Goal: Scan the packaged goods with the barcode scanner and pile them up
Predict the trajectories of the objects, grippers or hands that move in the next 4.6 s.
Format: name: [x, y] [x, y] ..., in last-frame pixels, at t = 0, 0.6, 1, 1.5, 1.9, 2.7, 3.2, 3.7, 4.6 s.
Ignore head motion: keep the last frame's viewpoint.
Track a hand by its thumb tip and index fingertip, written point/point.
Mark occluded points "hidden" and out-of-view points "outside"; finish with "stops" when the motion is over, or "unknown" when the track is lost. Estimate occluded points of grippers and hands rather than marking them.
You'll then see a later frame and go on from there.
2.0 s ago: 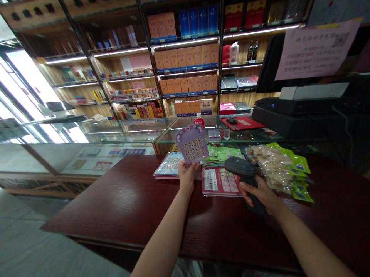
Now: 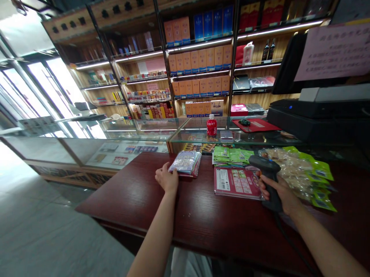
black handheld barcode scanner: [269, 176] [269, 175] [271, 174] [272, 173] [273, 173] [272, 173] [284, 169] [261, 177] [263, 177]
dark pink sticker pack: [237, 182] [237, 182] [237, 182] [237, 182] [239, 180] [237, 182] [230, 162] [209, 147] [205, 146]
left hand: [174, 168]/[170, 163] [193, 173]/[193, 168] [196, 169]/[197, 163] [228, 180]/[215, 169] [221, 178]/[212, 167] [220, 172]/[219, 174] [213, 163]/[212, 163] [210, 162]/[204, 159] [207, 162]/[202, 160]
right hand: [259, 176]/[257, 175] [260, 176]/[258, 175] [262, 174]/[261, 174] [264, 173]/[262, 172] [265, 171]/[262, 171] [264, 172]/[262, 172] [281, 170]/[271, 169] [253, 181]/[256, 181] [255, 180]/[255, 180]

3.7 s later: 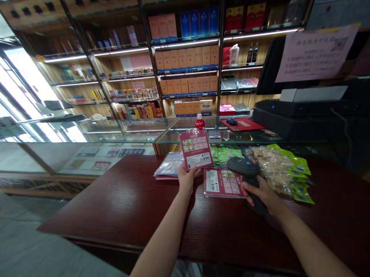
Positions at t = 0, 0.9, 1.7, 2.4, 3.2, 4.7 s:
black handheld barcode scanner: [249, 178] [250, 177] [256, 175] stops
dark pink sticker pack: [196, 148] [193, 147] [183, 142] [171, 163] stops
left hand: [198, 164]/[192, 161] [195, 164]/[190, 162] [179, 159]/[172, 155] [159, 170]/[154, 166] [182, 174]/[179, 166] [209, 179]/[202, 175]
right hand: [241, 182]/[243, 182] [243, 181]/[242, 181] [248, 174]/[247, 174] [245, 176]/[246, 177] [247, 176]/[246, 176] [247, 172]/[250, 174]

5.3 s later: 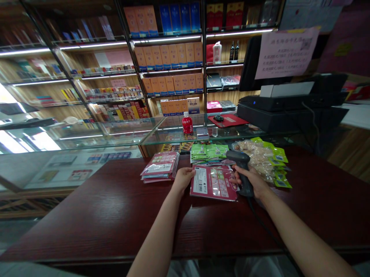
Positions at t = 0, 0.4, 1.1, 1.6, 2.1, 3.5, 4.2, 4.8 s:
black handheld barcode scanner: [242, 168] [248, 162] [236, 171] [236, 172] [240, 169] [240, 171] [240, 171] [242, 169]
dark pink sticker pack: [214, 182] [210, 170] [183, 147] [183, 147] [188, 146] [160, 165] stops
left hand: [200, 171]/[199, 173] [192, 165]/[190, 168] [191, 165]/[184, 161] [190, 165]/[182, 160] [191, 165]/[184, 162] [152, 173]/[150, 165] [168, 178]/[170, 172] [179, 172]/[182, 167]
right hand: [234, 167]/[236, 167] [245, 163]/[239, 164] [230, 175]/[229, 174] [228, 176]/[228, 175] [231, 171]/[231, 171] [231, 173]/[231, 172] [231, 173]/[232, 172] [234, 169]/[233, 169]

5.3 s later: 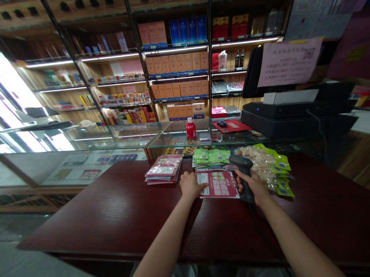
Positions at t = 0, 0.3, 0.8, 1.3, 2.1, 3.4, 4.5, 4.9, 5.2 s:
dark pink sticker pack: [218, 185] [214, 187] [214, 188] [210, 179] [188, 152] [185, 151] [161, 164] [162, 168] [164, 167]
left hand: [207, 184]/[196, 178] [204, 185]/[192, 180] [201, 186]/[192, 178] [195, 168]/[194, 172] [188, 168]/[183, 163] [190, 170]/[183, 163] [154, 171]/[152, 170] [155, 174]/[152, 174] [160, 174]/[155, 167]
right hand: [235, 170]/[239, 172] [233, 172]/[238, 173] [233, 172]/[239, 174] [239, 169]/[238, 171] [233, 179]/[230, 176] [230, 179]/[228, 178] [233, 175]/[232, 175] stops

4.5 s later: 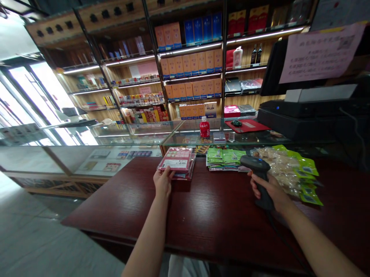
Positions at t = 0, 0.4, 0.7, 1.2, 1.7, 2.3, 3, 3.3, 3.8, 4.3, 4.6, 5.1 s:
black handheld barcode scanner: [259, 175] [258, 176] [258, 176] [259, 175] [258, 175] [258, 173] [257, 174] [249, 178] [246, 181] [249, 181] [255, 177] [255, 179]
small green snack packet: [215, 154] [215, 154] [215, 154] [215, 154] [215, 154] [215, 152] [211, 151] [208, 157] [206, 156] [206, 155] [206, 156] [202, 152]
left hand: [170, 166]/[168, 165] [171, 169]/[168, 169] [175, 169]/[171, 162] [185, 177]/[179, 169] [186, 169]/[186, 163] [212, 154]/[208, 157] [208, 156]/[205, 160] [207, 163]/[203, 167] [205, 162]/[202, 165] [204, 162]/[202, 165] [205, 163]/[203, 165] [199, 159]/[198, 161]
right hand: [250, 174]/[249, 175] [250, 176]/[249, 175] [249, 176]/[248, 176] [250, 176]/[250, 175] [250, 175]/[249, 174] [250, 172]/[249, 172] [249, 173]/[248, 173] [242, 182]/[242, 181] [239, 185]/[240, 184] [241, 182]/[242, 182] [246, 177]/[246, 177] [247, 177]/[247, 177]

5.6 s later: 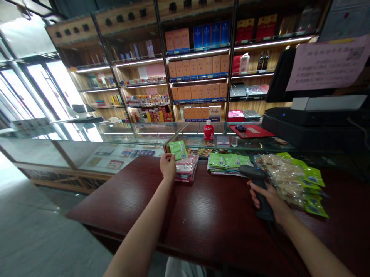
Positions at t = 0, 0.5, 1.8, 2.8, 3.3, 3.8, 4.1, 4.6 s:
black handheld barcode scanner: [258, 186] [258, 186] [259, 182] [257, 182] [250, 187] [252, 186] [258, 183] [257, 185]
small green snack packet: [178, 150] [183, 162] [186, 158] stops
small green snack packet: [217, 158] [217, 158] [216, 157] [207, 157] [210, 159] [210, 159] [211, 158] [204, 150]
left hand: [174, 155]/[173, 156] [177, 162]/[177, 162] [217, 162]/[210, 163] [211, 164]/[204, 167] [212, 169]/[206, 171] [212, 169]/[206, 171] [212, 169]/[206, 170] [198, 160]/[196, 160]
right hand: [249, 183]/[249, 183] [249, 183]/[249, 183] [250, 180]/[249, 181] [249, 182]/[248, 182] [242, 190]/[243, 189] [244, 188]/[243, 187] [250, 182]/[248, 182] [250, 182]/[247, 184]

